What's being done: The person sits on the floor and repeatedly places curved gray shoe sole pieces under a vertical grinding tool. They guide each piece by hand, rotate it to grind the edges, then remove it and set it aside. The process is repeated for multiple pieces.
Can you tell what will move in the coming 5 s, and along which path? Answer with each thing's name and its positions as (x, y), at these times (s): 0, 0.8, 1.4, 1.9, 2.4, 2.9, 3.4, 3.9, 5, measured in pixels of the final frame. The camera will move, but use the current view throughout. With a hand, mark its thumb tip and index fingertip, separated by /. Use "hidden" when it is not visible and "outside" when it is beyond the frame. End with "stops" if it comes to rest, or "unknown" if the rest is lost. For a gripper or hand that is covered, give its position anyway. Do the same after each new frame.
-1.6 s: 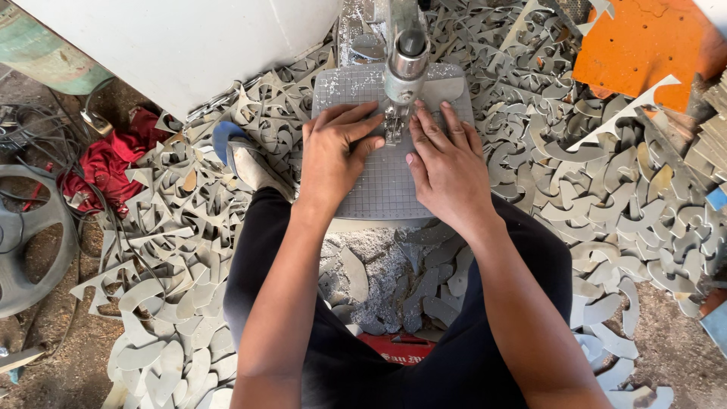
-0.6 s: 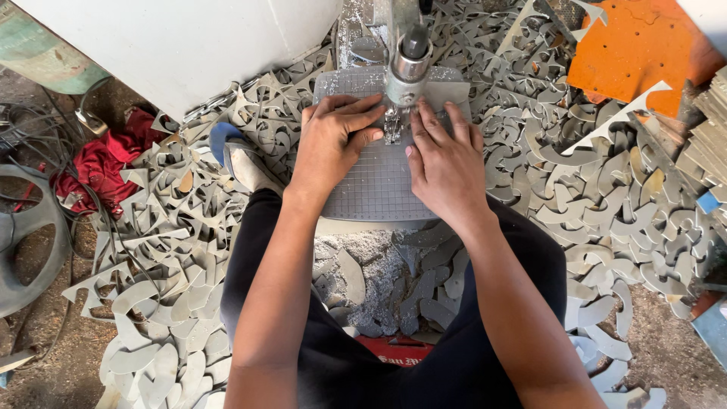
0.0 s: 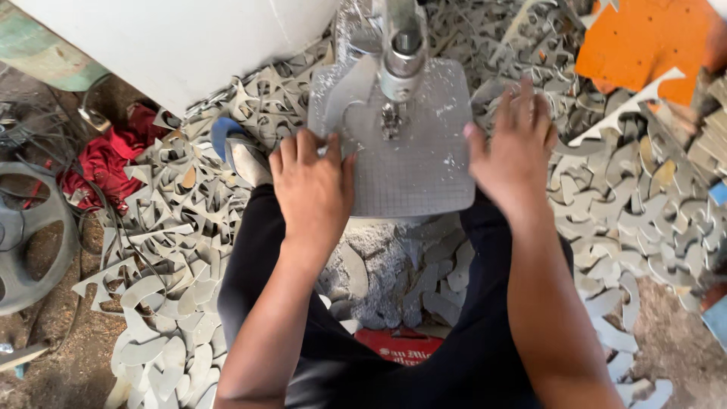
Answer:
curved gray sole piece: (350, 91) (583, 160) hidden hidden hidden hidden hidden hidden hidden
curved gray sole piece: (356, 270) (356, 270) (358, 279) (396, 288) (406, 199) (400, 169) (400, 154) (399, 151) (394, 144)
left hand: (350, 158)/(332, 137) (344, 249)/(331, 254) (359, 251)/(369, 231) (379, 294)/(382, 284) (377, 208)/(386, 179) (371, 189)/(365, 167) (375, 173)/(368, 158) (375, 169)/(368, 156) (363, 152)/(362, 130)
right hand: (475, 130)/(504, 95) (567, 216)/(591, 187) (418, 218)/(422, 182) (421, 223)/(422, 191) (427, 211)/(428, 179) (424, 189)/(430, 152) (422, 166)/(425, 137) (421, 165)/(424, 134) (411, 166)/(429, 147)

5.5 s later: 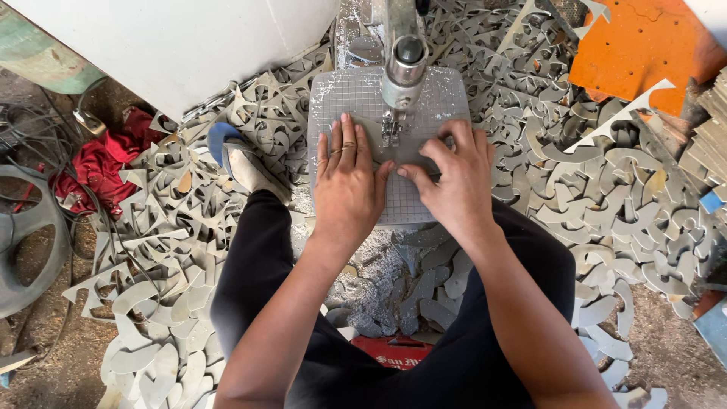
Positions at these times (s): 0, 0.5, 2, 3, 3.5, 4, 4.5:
curved gray sole piece: (393, 149) (399, 156) (398, 160) (393, 158) (390, 151) (393, 145) (394, 134)
left hand: (392, 163)/(354, 124) (410, 170)/(359, 111) (389, 163)/(381, 105) (398, 195)/(372, 128) (394, 185)/(375, 118) (390, 178)/(371, 122) (385, 171)/(372, 122)
right hand: (404, 172)/(426, 157) (415, 181)/(432, 143) (388, 194)/(425, 165) (389, 206)/(417, 128) (393, 194)/(420, 128) (393, 190)/(420, 126) (392, 188)/(422, 126)

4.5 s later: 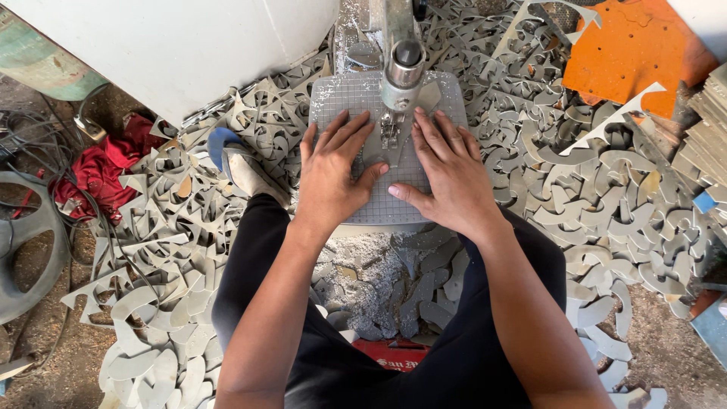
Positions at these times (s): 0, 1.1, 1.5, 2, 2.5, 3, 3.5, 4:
curved gray sole piece: (392, 136) (393, 121) (392, 117) (392, 112) (391, 105) (390, 92) (355, 93) (341, 174)
left hand: (384, 173)/(371, 124) (379, 157)/(369, 122) (380, 153)/(368, 119) (379, 150)/(370, 116) (379, 142)/(376, 114) (378, 131)/(371, 107) (354, 148)/(340, 139) (375, 236)/(364, 233)
right hand: (391, 190)/(420, 129) (392, 186)/(423, 130) (392, 183)/(423, 128) (392, 177)/(422, 122) (393, 175)/(425, 120) (392, 171)/(424, 114) (452, 147)/(487, 114) (379, 233)/(371, 209)

